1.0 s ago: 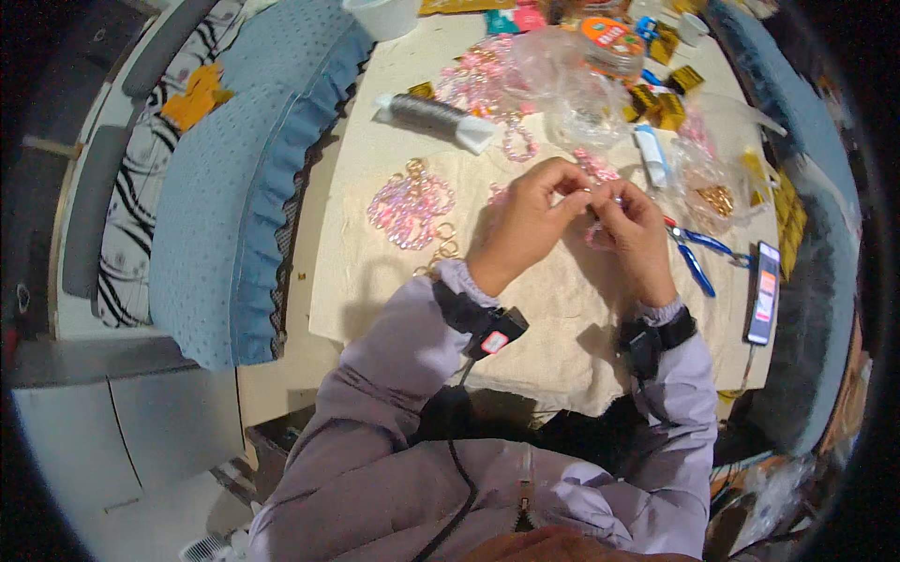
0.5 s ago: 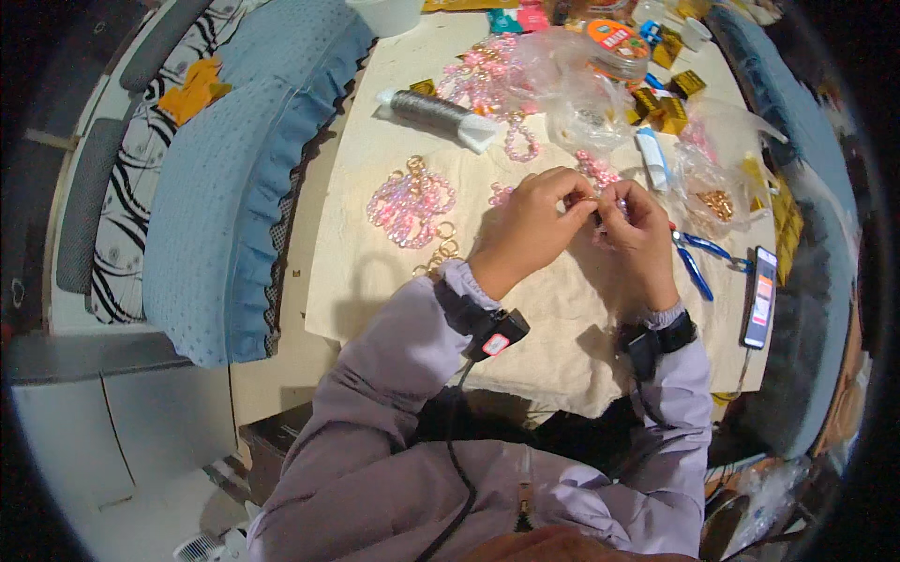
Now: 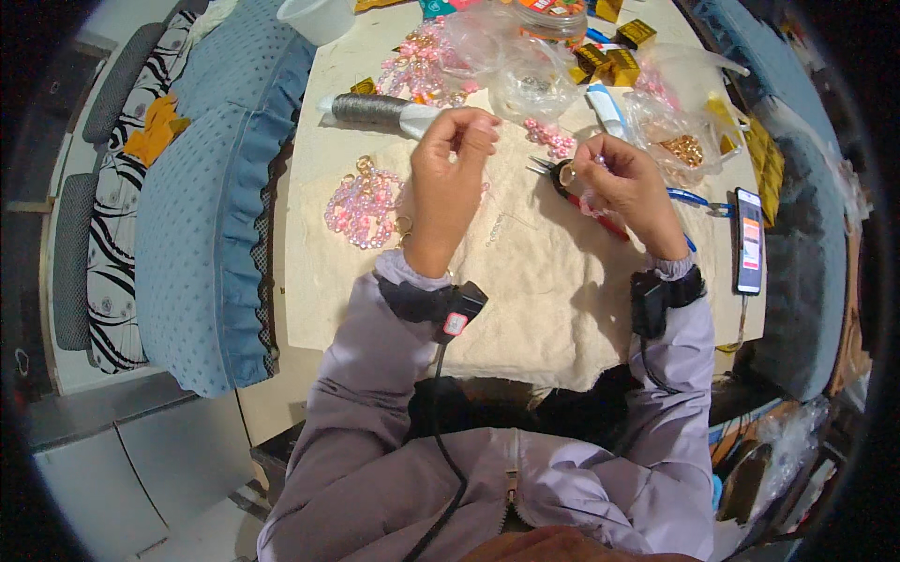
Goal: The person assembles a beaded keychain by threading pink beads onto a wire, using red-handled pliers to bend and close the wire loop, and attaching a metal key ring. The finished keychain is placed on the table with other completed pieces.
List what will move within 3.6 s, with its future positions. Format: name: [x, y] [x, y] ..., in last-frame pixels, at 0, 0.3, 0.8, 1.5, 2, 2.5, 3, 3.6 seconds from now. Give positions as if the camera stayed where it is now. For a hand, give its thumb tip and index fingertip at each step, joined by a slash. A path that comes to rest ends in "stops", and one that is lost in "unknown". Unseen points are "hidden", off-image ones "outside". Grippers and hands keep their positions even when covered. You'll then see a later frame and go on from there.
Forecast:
pink beaded loop: [593, 197] [562, 196] [561, 170] [534, 208] [523, 214] stops
gold key ring clasp: [567, 174] [565, 173] [514, 182] hidden hidden hidden hidden hidden
left hand: [487, 122]/[493, 121] [449, 107]/[457, 99] [475, 156]/[482, 142] [511, 195]/[514, 191] [516, 185]/[520, 183] [532, 198]/[536, 190] [536, 195]/[542, 185] [533, 201]/[541, 192]
right hand: [577, 161]/[576, 168] [546, 174]/[546, 178] [543, 186]/[542, 127] [512, 217]/[520, 131] [565, 175]/[559, 143] [540, 109]/[529, 99] [549, 89]/[536, 81] [652, 196]/[644, 184]

